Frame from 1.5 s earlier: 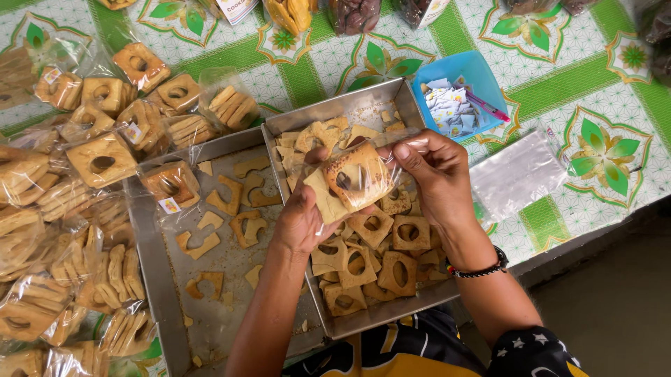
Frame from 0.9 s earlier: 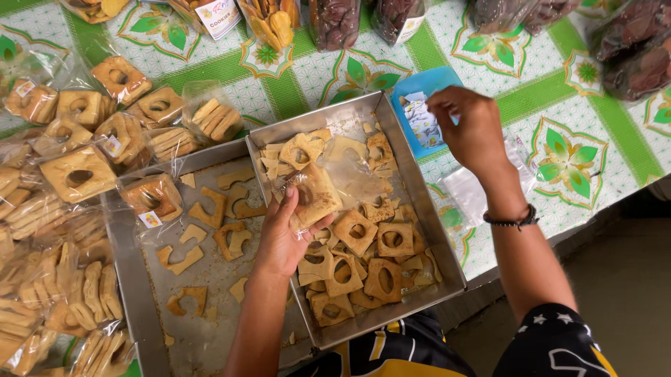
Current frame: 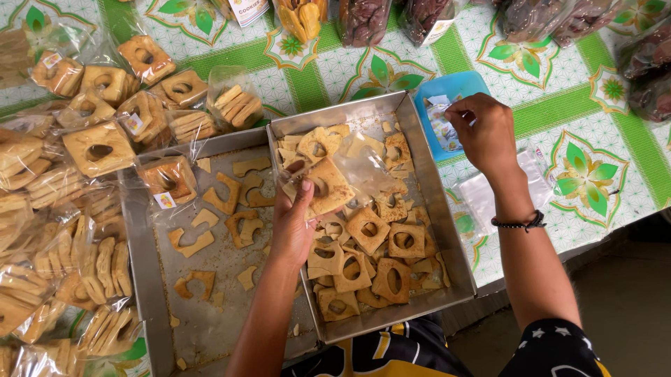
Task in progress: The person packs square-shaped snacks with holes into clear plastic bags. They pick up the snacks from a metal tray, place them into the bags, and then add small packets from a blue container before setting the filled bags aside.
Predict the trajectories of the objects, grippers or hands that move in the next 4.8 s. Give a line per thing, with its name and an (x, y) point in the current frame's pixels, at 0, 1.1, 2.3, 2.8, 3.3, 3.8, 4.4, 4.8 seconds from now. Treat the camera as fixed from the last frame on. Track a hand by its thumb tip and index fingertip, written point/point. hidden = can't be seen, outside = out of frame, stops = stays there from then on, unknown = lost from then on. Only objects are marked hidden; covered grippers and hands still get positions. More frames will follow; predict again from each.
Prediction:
clear bag filled with square cookies: (323, 186) (335, 202) (223, 117) (227, 73) stops
clear plastic bag: hidden hidden (351, 172) (360, 177) (359, 176) (361, 175) (353, 176) (354, 185)
labeled bag of browned square cookies: (168, 181) (168, 181) (168, 181) (168, 181) (184, 175) (43, 104) (61, 83) (74, 68)
small white printed label: (453, 115) (355, 201) hidden hidden hidden hidden hidden hidden
left hand: (305, 183)/(305, 162) (329, 199)/(313, 170) (192, 110)/(207, 104) (181, 140)/(155, 103) (197, 207)/(167, 151) (68, 137)/(5, 66) (138, 129)/(79, 78) (208, 186)/(168, 148)
right hand: (449, 114)/(452, 110) (372, 207)/(372, 201) (382, 179)/(382, 162) (405, 186)/(402, 169) (395, 181)/(396, 171) (398, 174)/(397, 167) (388, 183)/(388, 167) (369, 177)/(372, 170)

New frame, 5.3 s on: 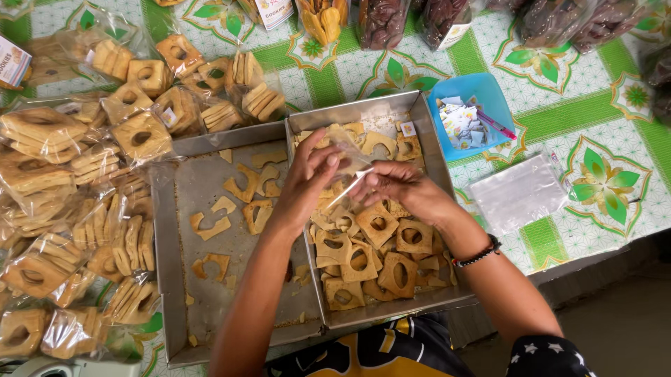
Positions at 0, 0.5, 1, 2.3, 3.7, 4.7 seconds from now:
clear plastic bag: (347, 168) (365, 179) (371, 172) (349, 165) (360, 184) (359, 187)
square cookies with round holes: hidden hidden hidden (425, 238) (413, 244) (411, 184)
left hand: (336, 164)/(318, 128) (364, 193)/(354, 149) (350, 175)/(350, 179) (311, 168)/(315, 168) (329, 184)/(330, 178) (341, 192)/(340, 179)
right hand: (369, 183)/(358, 188) (378, 174)/(382, 176) (407, 155)/(400, 165) (395, 197)/(385, 181) (413, 246)/(397, 224) (424, 185)/(427, 163)

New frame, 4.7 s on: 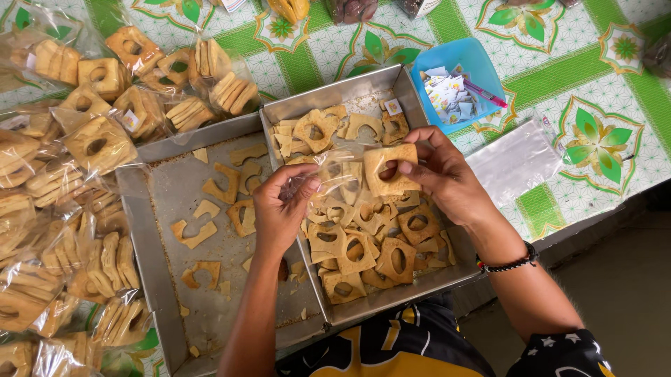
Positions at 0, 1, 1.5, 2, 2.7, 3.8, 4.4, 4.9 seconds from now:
clear plastic bag: (338, 176) (342, 184) (367, 183) (331, 189) (275, 171) (278, 171) (262, 167) (260, 167)
square cookies with round holes: (391, 170) (344, 182) (365, 187) (328, 195) (266, 178) (270, 179) (254, 177) (252, 176)
left hand: (320, 183)/(317, 170) (328, 185)/(337, 167) (380, 221)/(336, 170) (308, 185)/(308, 157) (243, 170)/(258, 152) (251, 170)/(260, 161) (231, 169)/(249, 154) (228, 169)/(247, 155)
right hand: (406, 167)/(407, 143) (363, 174)/(370, 167) (378, 145)/(388, 136) (362, 176)/(339, 152) (383, 224)/(355, 185) (376, 206)/(379, 200) (333, 169)/(336, 148) (366, 121)/(363, 99)

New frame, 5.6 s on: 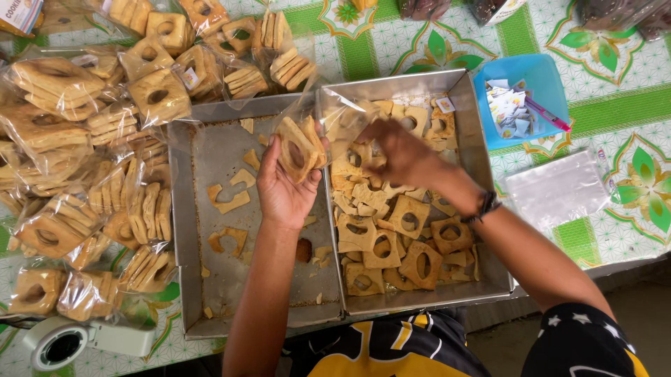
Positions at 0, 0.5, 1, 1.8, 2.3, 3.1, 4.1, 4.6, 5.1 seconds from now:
clear plastic bag: (304, 140) (303, 141) (311, 141) (312, 141) (310, 142) (313, 144) (321, 144) (324, 149) (352, 162)
square cookies with round holes: (300, 150) (299, 150) (306, 149) (305, 148) (304, 149) (305, 151) (312, 150) (317, 155) (344, 177)
browned square cookie with hole: hidden hidden hidden hidden hidden hidden (394, 139) (410, 113) (370, 150)
left hand: (270, 138)/(296, 120) (271, 139)/(296, 122) (279, 139)/(304, 122) (278, 138)/(303, 123) (276, 138)/(303, 123) (279, 139)/(306, 123) (288, 136)/(305, 128) (302, 140)/(307, 136) (338, 150)/(337, 131)
right hand: (365, 176)/(360, 147) (363, 170)/(358, 150) (401, 141)/(411, 112) (399, 132)/(407, 89) (395, 208)/(392, 187) (387, 152)/(386, 138) (411, 150)/(416, 125) (429, 120)/(435, 99) (412, 134)/(402, 132)

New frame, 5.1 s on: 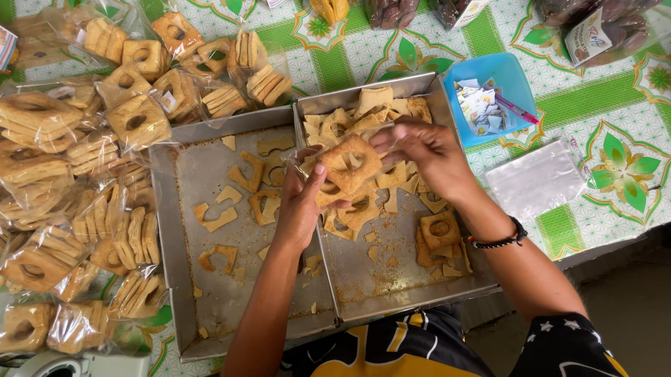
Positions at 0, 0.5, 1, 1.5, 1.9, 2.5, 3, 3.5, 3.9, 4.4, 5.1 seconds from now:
clear plastic bag: (335, 176) (337, 180) (322, 165) (320, 164) (327, 170) (344, 178) (332, 173) (329, 171) (348, 178) (351, 180) (353, 182)
browned square cookie with hole: (351, 163) (331, 181) (312, 174) (311, 174) (317, 177) (329, 181) (316, 177) (308, 178) (337, 185) stops
pale square cookie with hole: hidden hidden hidden (407, 142) (409, 158) (381, 171) (359, 167) (350, 164) (369, 164) (374, 172) (358, 181)
left hand: (320, 165)/(319, 147) (305, 164)/(323, 153) (283, 159)/(302, 152) (284, 159)/(300, 151) (293, 162)/(307, 154) (332, 180)/(321, 154) (340, 182)/(311, 150) (341, 180)/(302, 147) (366, 203)/(329, 151) (369, 206)/(330, 160) (368, 208)/(335, 157)
right hand: (390, 145)/(380, 144) (378, 167)/(372, 166) (397, 182)/(387, 151) (418, 153)/(416, 137) (419, 145)/(413, 127) (405, 168)/(406, 141) (386, 173)/(383, 162) (376, 168)/(378, 163) (387, 156)/(384, 155) (394, 168)/(377, 165) (391, 180)/(379, 171)

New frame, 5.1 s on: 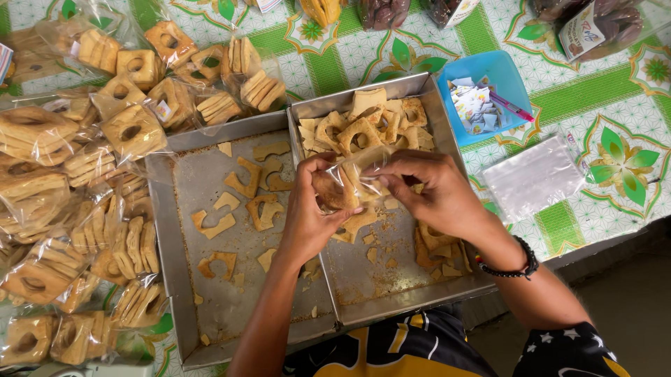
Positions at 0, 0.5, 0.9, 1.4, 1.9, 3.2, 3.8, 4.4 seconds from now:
clear plastic bag: (346, 183) (306, 169) (284, 158) (316, 162) (325, 167) (347, 185) (357, 193) (359, 195)
browned square cookie with hole: (330, 188) (303, 183) (281, 177) (299, 178) (307, 182) (335, 193) (341, 197) (346, 198)
pale square cookie with hole: (351, 182) (314, 172) (293, 162) (314, 163) (325, 169) hidden hidden hidden
golden square cookie with hole: (436, 229) (436, 229) (433, 231) (423, 166) (450, 99) (371, 177) (368, 191) (371, 197)
left hand: (362, 208)/(328, 158) (338, 189)/(304, 164) (321, 181)/(273, 157) (333, 187)/(282, 157) (341, 191)/(292, 160) (352, 210)/(322, 170) (371, 222)/(339, 169) (375, 231)/(349, 167)
right hand: (383, 180)/(371, 171) (418, 169)/(408, 140) (439, 246)/(411, 217) (423, 152)/(414, 145) (467, 116)/(475, 103) (403, 184)/(383, 150) (391, 203)/(386, 143) (388, 214)/(347, 152)

